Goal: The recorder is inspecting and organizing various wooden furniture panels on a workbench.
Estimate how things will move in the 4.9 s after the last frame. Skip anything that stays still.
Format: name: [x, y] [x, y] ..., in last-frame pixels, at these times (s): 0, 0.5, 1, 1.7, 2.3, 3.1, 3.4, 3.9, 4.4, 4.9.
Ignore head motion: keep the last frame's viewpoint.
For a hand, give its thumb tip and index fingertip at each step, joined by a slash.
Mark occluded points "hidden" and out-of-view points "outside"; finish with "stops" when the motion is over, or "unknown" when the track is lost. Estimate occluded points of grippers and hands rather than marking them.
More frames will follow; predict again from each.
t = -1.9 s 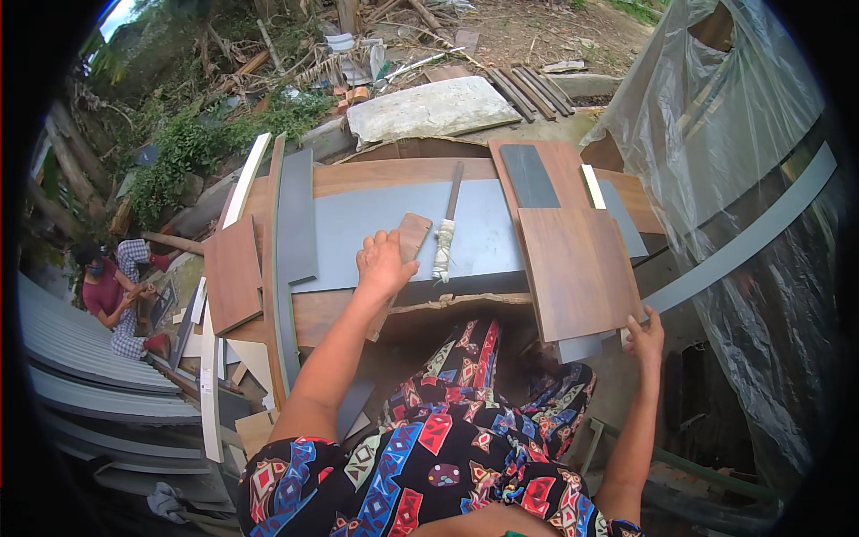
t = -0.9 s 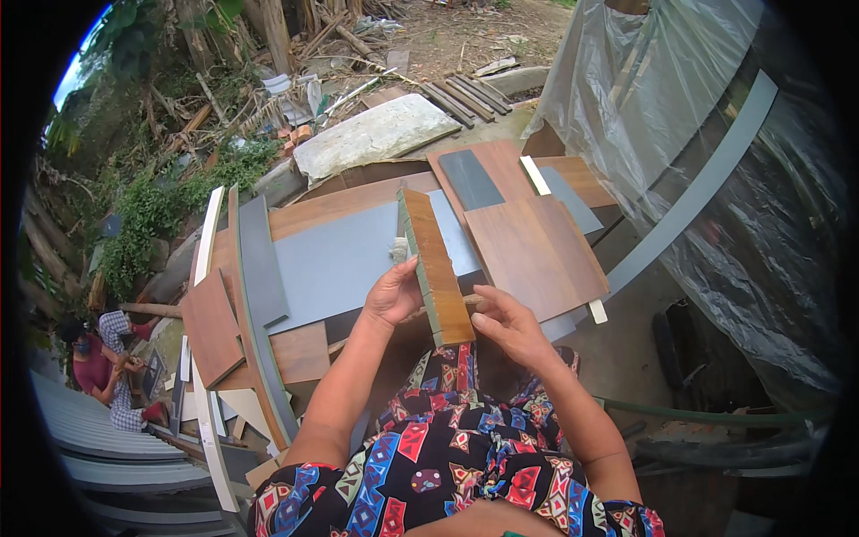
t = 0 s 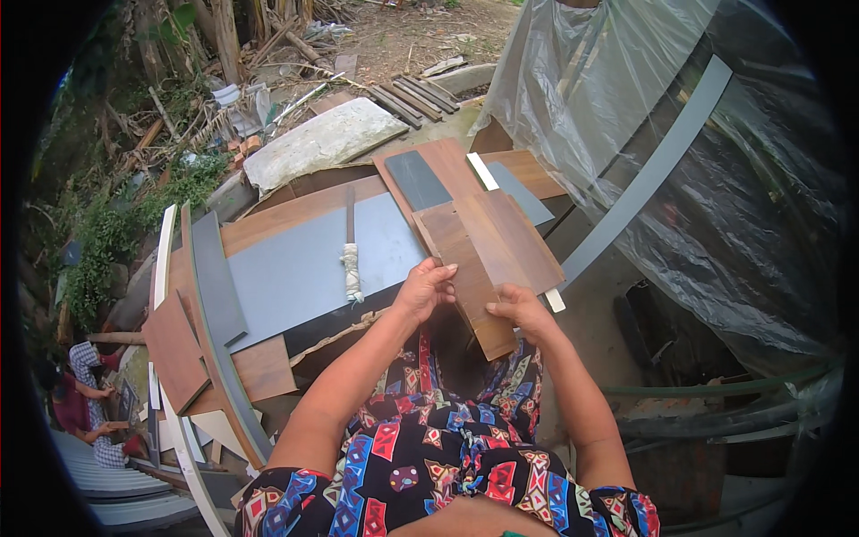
narrow brown wooden plank: [467, 278] [484, 261] [476, 274] [453, 234] [491, 271] [488, 257] [503, 257] [496, 220] [530, 262] [515, 216]
left hand: [452, 265]/[451, 265] [448, 271]/[432, 259] [448, 276]/[439, 280] [449, 278]/[441, 283] [451, 274]/[439, 279] [451, 276]/[434, 250] [450, 277]/[444, 253] stops
right hand: [486, 304]/[485, 289] [488, 301]/[496, 267] [481, 300]/[484, 272] [445, 247]/[450, 226] [485, 291]/[489, 266] [483, 277]/[486, 253] [498, 276]/[502, 252] [483, 228]/[490, 208] [522, 281]/[529, 257] [502, 222]/[509, 203]

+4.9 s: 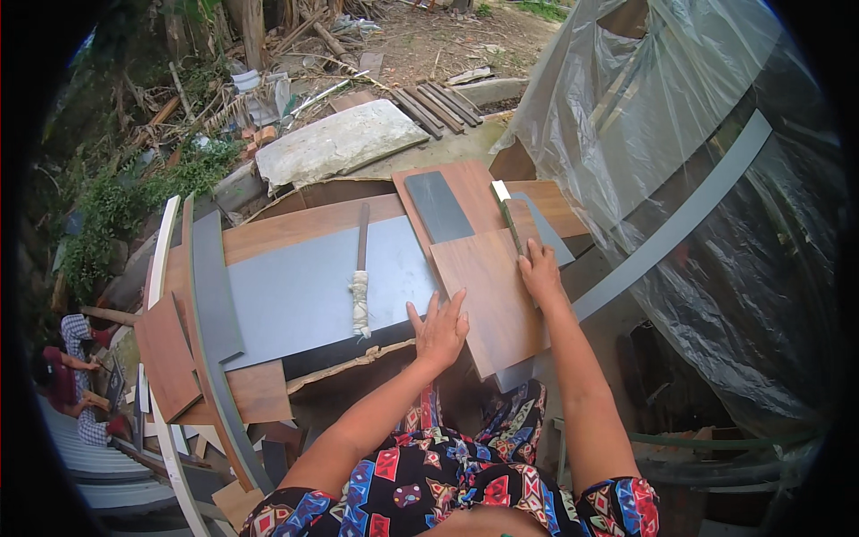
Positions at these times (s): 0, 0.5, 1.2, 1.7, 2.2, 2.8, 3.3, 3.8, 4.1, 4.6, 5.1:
narrow brown wooden plank: [536, 255] [547, 272] [523, 275] [500, 262] [495, 315] [468, 267] [482, 325] [464, 269] [478, 299] [507, 291] [497, 263]
left hand: [463, 318]/[460, 292] [464, 317]/[460, 290] [466, 316]/[446, 284] [467, 317]/[447, 285] [465, 316]/[446, 285] [463, 315]/[442, 287] [457, 317]/[443, 291] [459, 317]/[446, 292] [461, 317]/[444, 291] [465, 320]/[452, 288] [465, 320]/[457, 290]
right hand: [521, 260]/[531, 240] [526, 278]/[538, 257] [506, 289]/[518, 266] [485, 274]/[496, 252] [487, 338]/[496, 310] [460, 280]/[468, 259] [481, 343]/[487, 317] [456, 280]/[463, 260] [476, 315]/[483, 292] [501, 308]/[508, 285] [488, 272]/[495, 253]

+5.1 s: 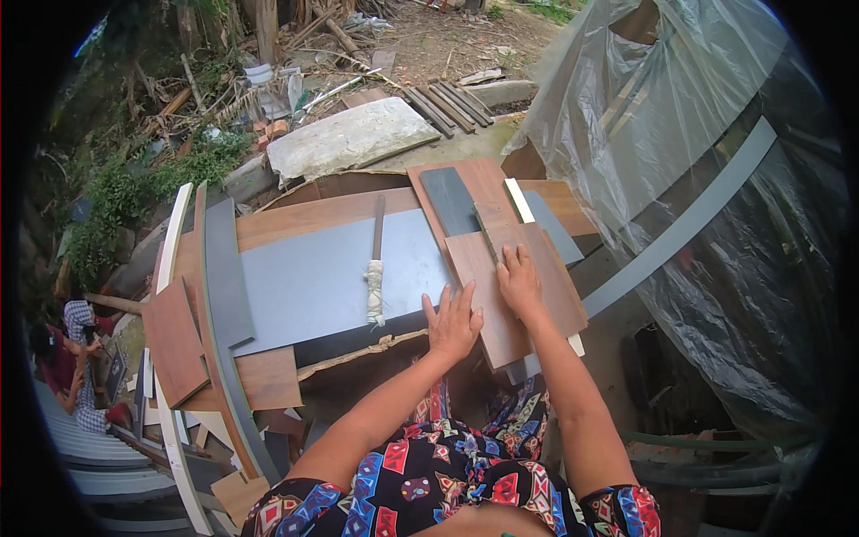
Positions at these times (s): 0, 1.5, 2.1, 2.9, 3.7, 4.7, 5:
narrow brown wooden plank: [510, 258] [550, 283] [545, 245] [562, 278] [554, 271] [518, 304] [512, 289]
right hand: [501, 267]/[509, 248] [539, 303]/[551, 279] [533, 257]/[544, 236] [547, 286]/[562, 265] [538, 281]/[553, 259] [512, 315]/[518, 292] [506, 305]/[513, 282]

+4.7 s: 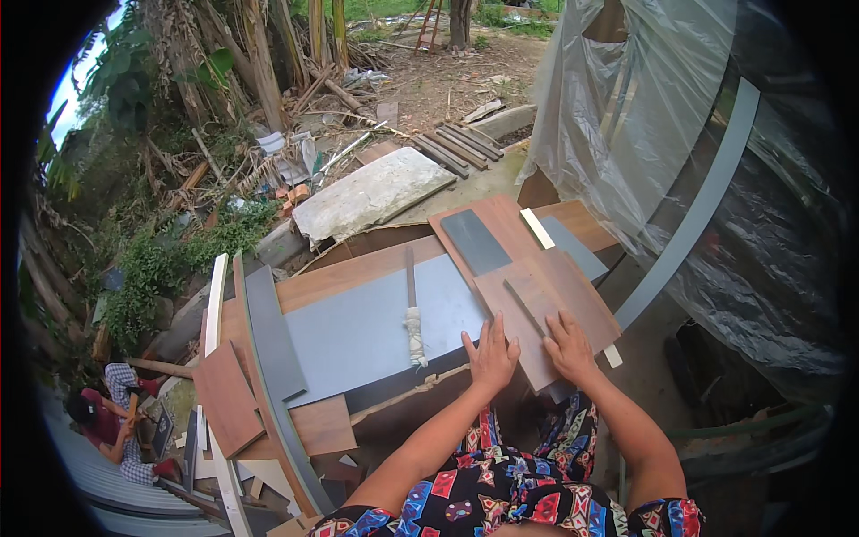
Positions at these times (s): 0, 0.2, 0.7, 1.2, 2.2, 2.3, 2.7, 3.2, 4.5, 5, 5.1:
narrow brown wooden plank: [552, 328] [544, 314] [511, 290] [532, 338] [524, 344] [524, 342] [505, 300] [543, 340] [556, 325] [534, 274] [532, 272]
right hand: [548, 339]/[550, 316] [540, 331]/[544, 308] [508, 302]/[512, 282] [537, 351]/[538, 329] [529, 358]/[532, 335] [529, 356]/[532, 333] [500, 312]/[504, 291] [543, 357]/[547, 334] [555, 340]/[558, 318] [526, 283]/[530, 266] [525, 283]/[530, 264]

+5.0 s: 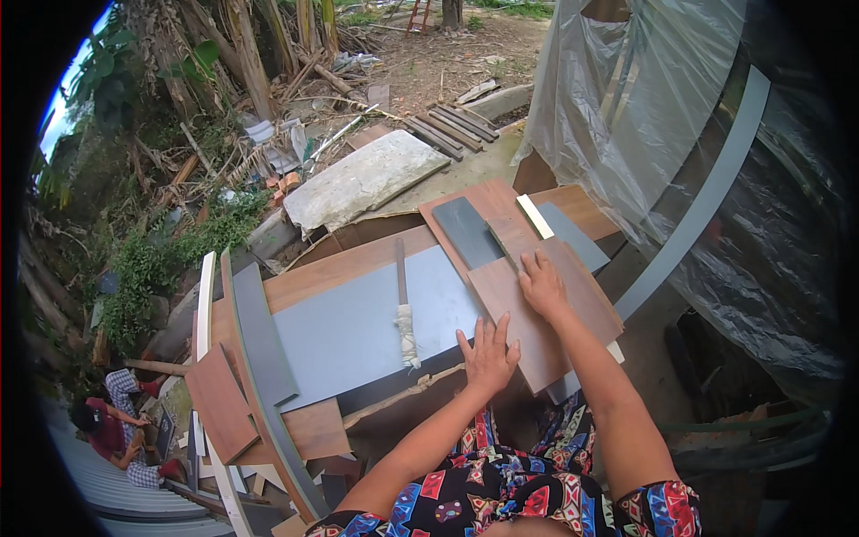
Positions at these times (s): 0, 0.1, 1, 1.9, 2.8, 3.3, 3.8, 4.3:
narrow brown wooden plank: [530, 264] [528, 263] [561, 276] [570, 262] [565, 264] [555, 255] [552, 296] [531, 291]
right hand: [522, 275]/[526, 256] [521, 274]/[525, 254] [553, 288]/[555, 267] [562, 266]/[568, 250] [557, 272]/[563, 253] [545, 262]/[551, 243] [546, 308]/[550, 285] [527, 310]/[530, 285]

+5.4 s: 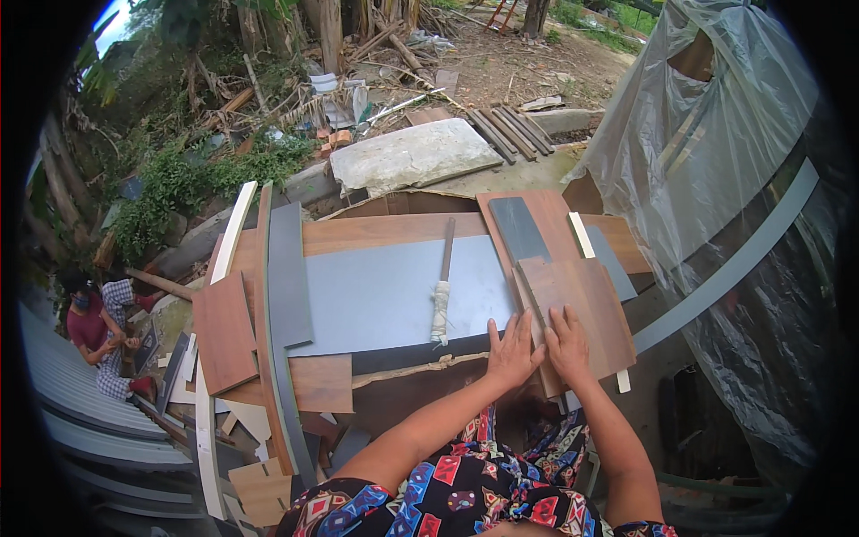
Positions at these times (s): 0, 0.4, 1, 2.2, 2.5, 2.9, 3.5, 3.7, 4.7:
narrow brown wooden plank: [553, 315] [543, 292] [551, 334] [558, 287] [557, 282] [591, 328] [580, 277] [583, 277] [607, 294]
left hand: [542, 348]/[525, 312] [542, 349]/[524, 310] [538, 356]/[520, 309] [546, 364]/[523, 309] stops
right hand: [549, 332]/[555, 311] [539, 305]/[545, 286] [546, 348]/[553, 326] [551, 299]/[558, 280] [550, 291]/[557, 274] [583, 345]/[590, 324] [572, 284]/[578, 267] [575, 280]/[581, 264] [600, 301]/[607, 285]

